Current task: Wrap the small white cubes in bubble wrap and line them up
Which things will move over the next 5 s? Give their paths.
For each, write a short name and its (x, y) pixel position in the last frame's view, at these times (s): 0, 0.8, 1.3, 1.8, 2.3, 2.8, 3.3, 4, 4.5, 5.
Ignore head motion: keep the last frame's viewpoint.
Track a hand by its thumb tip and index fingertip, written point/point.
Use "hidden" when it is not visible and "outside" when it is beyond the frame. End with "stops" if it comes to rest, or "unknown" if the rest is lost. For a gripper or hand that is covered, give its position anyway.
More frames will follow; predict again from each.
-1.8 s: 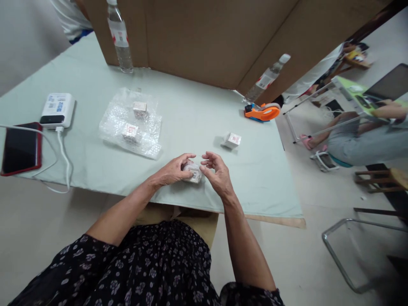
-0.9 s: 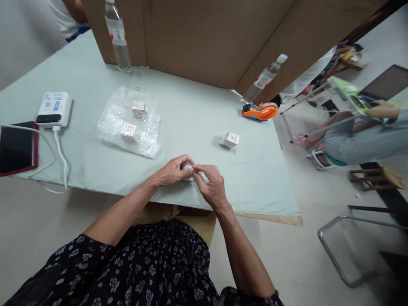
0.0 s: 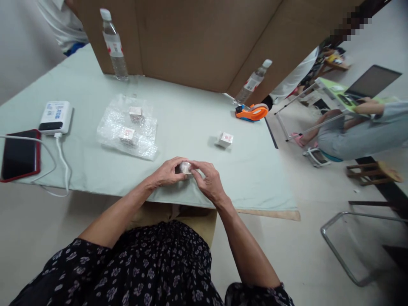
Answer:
small white cube in bubble wrap: (186, 168) (222, 168) (234, 156) (244, 146) stops
small white cube with red logo: (127, 135) (127, 135) (127, 135) (127, 135) (130, 134) (160, 159) (185, 159) (177, 160) stops
bubble wrap sheet: (128, 134) (128, 134) (128, 134) (128, 134) (128, 149) (157, 169) (175, 159) (175, 160) stops
left hand: (187, 175)/(191, 163) (207, 172)/(200, 156) (180, 176)/(183, 172) (118, 130)/(99, 115) (107, 149)/(104, 150) (136, 165)/(136, 167) (157, 164)/(159, 160) (155, 165)/(153, 158) (154, 164)/(152, 157) (160, 193)/(169, 180)
right hand: (194, 170)/(188, 163) (221, 171)/(229, 154) unknown

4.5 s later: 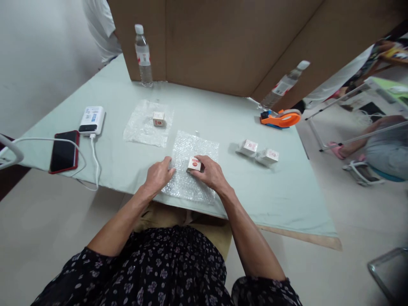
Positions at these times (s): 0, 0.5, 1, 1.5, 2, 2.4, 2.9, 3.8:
small white cube with red logo: (194, 166) (195, 166) (195, 166) (196, 177) (192, 177) (191, 176) (188, 175) (196, 179)
bubble wrap sheet: (193, 167) (192, 169) (196, 156) (198, 164) (198, 166) (193, 163) (194, 163) (206, 171)
left hand: (173, 169)/(170, 161) (177, 199)/(187, 187) (193, 164)/(192, 166) (197, 171)/(195, 173) (189, 168)/(190, 165) (173, 163)/(168, 156) (176, 166)/(171, 169) (195, 176)/(197, 174)
right hand: (191, 170)/(192, 158) (203, 197)/(195, 190) (207, 164)/(206, 165) (205, 171)/(206, 174) (196, 179)/(192, 173) (195, 175)/(192, 170) (190, 178)/(192, 175) (219, 190)/(225, 183)

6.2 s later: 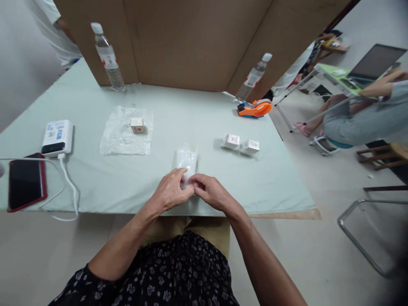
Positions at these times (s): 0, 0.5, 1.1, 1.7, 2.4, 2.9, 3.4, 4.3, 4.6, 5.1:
bubble wrap sheet: (186, 169) (187, 170) (187, 169) (188, 170) (189, 172) (186, 179) (188, 181) (184, 176) stops
left hand: (190, 186)/(188, 171) (188, 183)/(188, 172) (189, 183)/(191, 178) (189, 183)/(194, 176) (189, 183)/(196, 176) (185, 182)/(181, 164) (184, 182)/(184, 179) (187, 181)/(184, 163) stops
right hand: (194, 187)/(188, 187) (199, 172)/(191, 165) (194, 162)/(190, 154) (192, 159)/(194, 160) (189, 157)/(192, 159) (188, 178)/(187, 177) (189, 189)/(186, 179) (190, 167)/(188, 166) (199, 173)/(197, 171) (188, 176)/(183, 173)

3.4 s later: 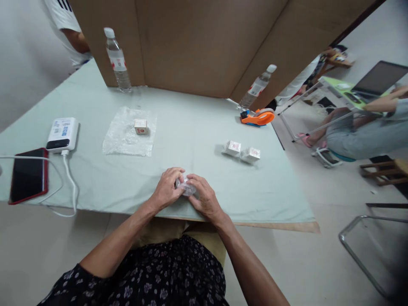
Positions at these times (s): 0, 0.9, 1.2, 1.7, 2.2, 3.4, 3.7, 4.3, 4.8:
left hand: (183, 185)/(183, 182) (186, 185)/(185, 166) (185, 185)/(182, 164) (187, 185)/(184, 164) (186, 183)/(184, 164) (184, 177)/(182, 157) (184, 176)/(181, 159) (183, 175)/(181, 160) (183, 179)/(182, 161)
right hand: (188, 192)/(186, 182) (190, 171)/(188, 169) (199, 177)/(197, 175) (188, 179)/(183, 176) (184, 194)/(192, 167) (186, 170)/(183, 172) (186, 172)/(181, 175) (191, 187)/(193, 167) (183, 188)/(185, 172)

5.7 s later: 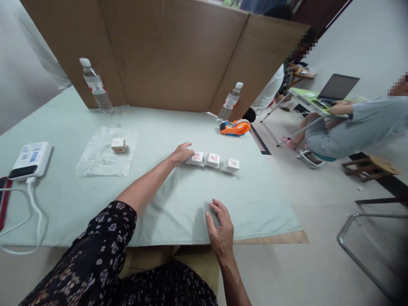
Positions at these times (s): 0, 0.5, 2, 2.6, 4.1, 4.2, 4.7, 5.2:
small white cube with red logo: (119, 145) (119, 145) (160, 197) (154, 197) (148, 199) (150, 199) (154, 199) (153, 200)
bubble wrap sheet: (108, 151) (108, 151) (152, 199) (148, 206) (143, 196) (144, 196) (151, 196) (148, 194)
left hand: (195, 153)/(192, 143) (142, 175)/(149, 162) (138, 241)/(149, 230) (138, 238)/(142, 231) (134, 224)/(134, 230) (136, 219)/(138, 223) (134, 228)/(139, 228) (141, 214)/(143, 219)
right hand: (209, 211)/(209, 203) (200, 199)/(198, 193) (162, 205)/(160, 185) (154, 205)/(156, 192) (157, 218)/(156, 198) (157, 223)/(159, 197) (158, 209)/(156, 190) (157, 208)/(153, 193)

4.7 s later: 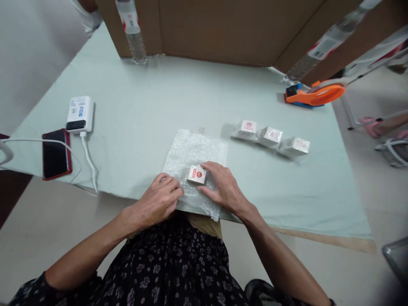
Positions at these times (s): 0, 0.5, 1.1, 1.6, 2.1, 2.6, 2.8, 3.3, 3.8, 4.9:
small white cube with red logo: (197, 175) (195, 175) (199, 174) (196, 177) (195, 183) (192, 184) (190, 182) (186, 181) (188, 182) (198, 184)
bubble wrap sheet: (194, 172) (193, 170) (196, 159) (197, 160) (195, 165) (193, 165) (193, 164) (190, 164) (194, 162) (203, 168)
left hand: (175, 198)/(180, 199) (185, 189)/(187, 193) (192, 173)/(189, 173) (190, 170)/(188, 171) (191, 175)/(187, 177) (189, 176)/(186, 178) (183, 175)/(179, 173) (170, 174)/(161, 168) (178, 175)/(174, 176) (192, 187)/(195, 185)
right hand: (199, 185)/(199, 166) (197, 184)/(195, 168) (204, 179)/(205, 180) (204, 174)/(206, 178) (203, 177)/(205, 181) (202, 192)/(195, 186) (199, 188)/(192, 182) (194, 185)/(189, 180) (193, 186)/(188, 179) (212, 182)/(222, 170)

